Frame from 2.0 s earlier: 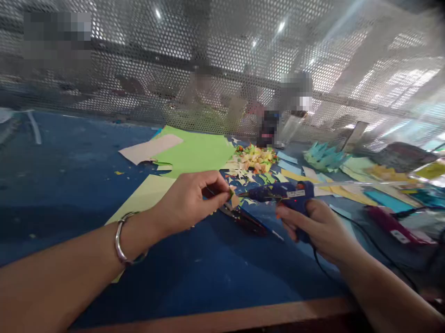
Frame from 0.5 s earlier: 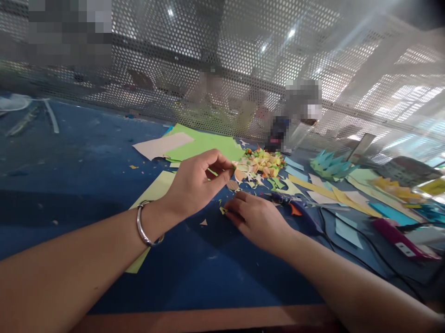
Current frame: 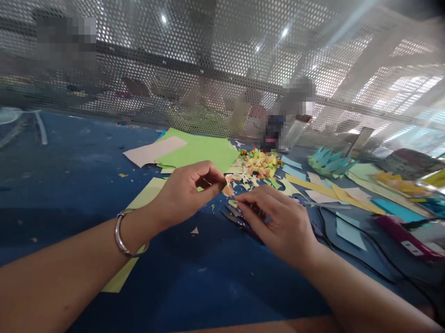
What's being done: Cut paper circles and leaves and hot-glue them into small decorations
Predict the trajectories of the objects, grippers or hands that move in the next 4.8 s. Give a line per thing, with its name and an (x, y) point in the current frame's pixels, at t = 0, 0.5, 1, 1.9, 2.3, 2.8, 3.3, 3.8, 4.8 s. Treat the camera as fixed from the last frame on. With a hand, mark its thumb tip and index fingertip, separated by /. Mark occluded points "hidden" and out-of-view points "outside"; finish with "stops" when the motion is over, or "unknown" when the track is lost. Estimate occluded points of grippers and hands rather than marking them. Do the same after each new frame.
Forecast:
small paper flower decoration: (228, 188) (236, 195) (236, 199) (237, 188) (236, 189) (235, 192) (235, 190) (232, 185) hidden
green paper sheet with circle cutouts: (202, 153) (202, 153) (202, 153) (202, 153) (202, 153) (202, 153) (202, 153) (202, 153) (208, 166)
left hand: (225, 187)/(224, 186) (228, 196)/(232, 195) (230, 199)/(235, 200) (226, 193)/(233, 195) (224, 191)/(231, 193) (226, 195)/(232, 198) (226, 194)/(230, 195) (226, 182)/(228, 183) (211, 157)/(214, 158)
right hand: (244, 205)/(237, 205) (252, 200)/(244, 199) (249, 200)/(241, 200) (243, 195)/(241, 198) (241, 201)/(239, 199) (241, 202)/(240, 204) (242, 196)/(241, 198) (237, 217)/(232, 219) (229, 233)/(228, 238)

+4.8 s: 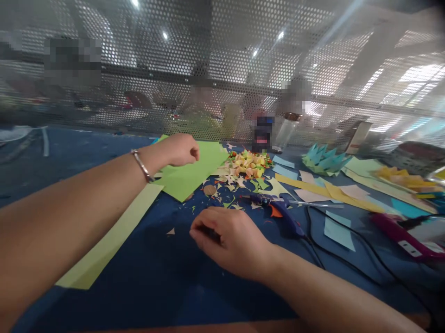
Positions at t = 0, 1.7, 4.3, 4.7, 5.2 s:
green paper sheet with circle cutouts: (193, 170) (185, 154) hidden (152, 118) (168, 120)
brown cardboard circle template: hidden (175, 199) (170, 191) (167, 189) (171, 190)
left hand: (193, 161)/(197, 162) (163, 149)/(161, 142) unknown
right hand: (196, 235)/(195, 240) (205, 212)/(208, 218) (180, 197)/(185, 195) (187, 186)/(190, 190) (185, 185)/(193, 187)

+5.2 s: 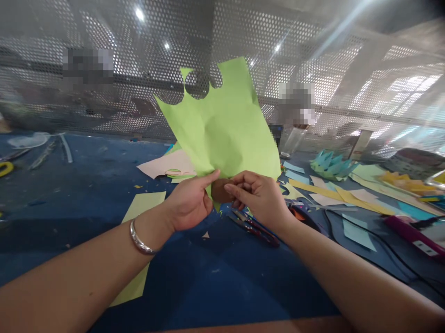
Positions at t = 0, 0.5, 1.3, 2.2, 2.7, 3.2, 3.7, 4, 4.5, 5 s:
green paper sheet with circle cutouts: (221, 130) (225, 141) (200, 125) (222, 124) (213, 121) (213, 126) (194, 140) (192, 154) (197, 164) (186, 157)
brown cardboard circle template: (222, 191) (224, 195) (220, 177) (223, 180) (223, 182) (228, 185) (231, 181) (232, 181) (230, 181) (205, 168)
left hand: (222, 174)/(230, 175) (235, 185)/(243, 177) (223, 167)/(221, 174) (232, 177)/(229, 178) (232, 177)/(230, 173) (234, 174)/(239, 173) (226, 168)/(238, 171) (228, 168)/(238, 171) (240, 180)/(241, 175) (211, 165)/(208, 169)
right hand: (226, 187)/(229, 189) (232, 194)/(228, 187) (231, 188)/(236, 179) (242, 186)/(242, 195) (237, 194)/(235, 176) (231, 198)/(234, 177) (230, 196)/(240, 175) (230, 196)/(241, 176) (230, 197)/(239, 178) (244, 198)/(250, 202)

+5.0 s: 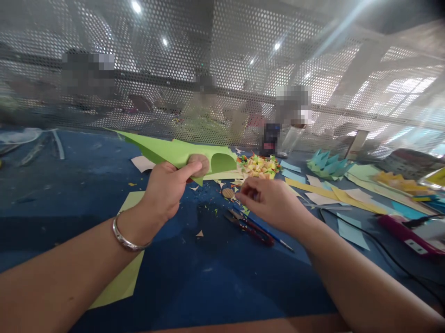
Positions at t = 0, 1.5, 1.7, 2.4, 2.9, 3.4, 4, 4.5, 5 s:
green paper sheet with circle cutouts: (179, 154) (195, 161) (193, 161) (185, 162) (190, 160) (191, 159) (195, 156) (199, 153) (203, 154)
brown cardboard circle template: (198, 166) (214, 172) (212, 171) (213, 172) (216, 173) (217, 172) (219, 172) (217, 176) (215, 178)
red-handled thread snips: (250, 228) (230, 200) (230, 198) (233, 187) (233, 185) (234, 185) (237, 180) stops
left hand: (205, 163)/(202, 167) (220, 169)/(218, 167) (219, 168)/(216, 164) (220, 169)/(218, 167) (222, 170)/(222, 166) (220, 169)/(222, 166) (227, 170)/(228, 168) (223, 172)/(229, 168) (222, 177)/(224, 173)
right hand: (239, 197)/(245, 201) (233, 184)/(232, 196) (233, 180)/(232, 193) (233, 176)/(235, 195) (234, 176)/(233, 197) (234, 176)/(234, 196) (236, 175)/(238, 196) (235, 178)/(240, 197) (232, 179)/(241, 197)

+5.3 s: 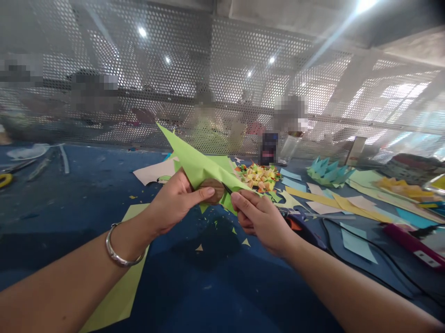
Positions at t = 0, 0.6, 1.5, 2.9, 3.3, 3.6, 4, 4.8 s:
green paper sheet with circle cutouts: (202, 167) (205, 166) (206, 170) (213, 170) (216, 168) (222, 173) (214, 172) (216, 169)
brown cardboard circle template: (212, 191) (208, 191) (214, 195) (215, 200) (216, 206) (220, 201) (210, 191) (209, 186)
left hand: (222, 191)/(221, 174) (219, 194)/(215, 170) (221, 193)/(224, 185) (223, 200)/(219, 181) (227, 208)/(226, 187) (233, 204)/(232, 190) (223, 187)/(221, 183) (219, 185)/(218, 182)
right hand: (230, 193)/(240, 210) (235, 192)/(245, 211) (235, 191)/(244, 210) (238, 197)/(253, 211) (225, 210)/(232, 208) (230, 205)/(235, 203) (232, 197)/(238, 206) (239, 189)/(244, 213)

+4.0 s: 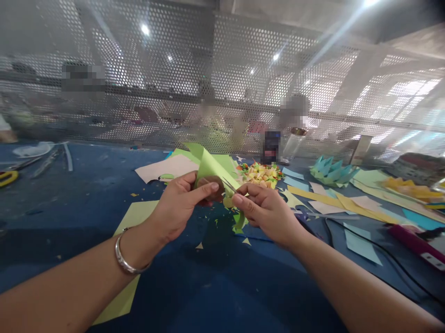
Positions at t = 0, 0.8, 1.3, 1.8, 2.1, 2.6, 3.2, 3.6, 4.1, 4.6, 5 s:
green paper sheet with circle cutouts: (214, 170) (216, 167) (214, 168) (212, 166) (215, 166) (222, 173) (220, 173) (222, 174) (224, 176) (225, 182) (226, 183)
brown cardboard circle template: (210, 190) (209, 184) (209, 185) (210, 184) (214, 192) (218, 195) (220, 196) (220, 196) (221, 200) stops
left hand: (223, 185)/(221, 182) (219, 184)/(218, 180) (219, 185)/(216, 180) (221, 185)/(216, 179) (225, 191)/(217, 179) (230, 199)/(229, 193) (230, 199)/(231, 199) (231, 200)/(231, 203) (233, 204)/(224, 216) (232, 208)/(228, 215) (233, 207)/(226, 217)
right hand: (232, 196)/(238, 205) (239, 188)/(244, 212) (239, 187)/(244, 212) (241, 186)/(246, 211) (239, 187)/(245, 212) (238, 191)/(246, 214) (238, 194)/(251, 214) (238, 197)/(254, 214) stops

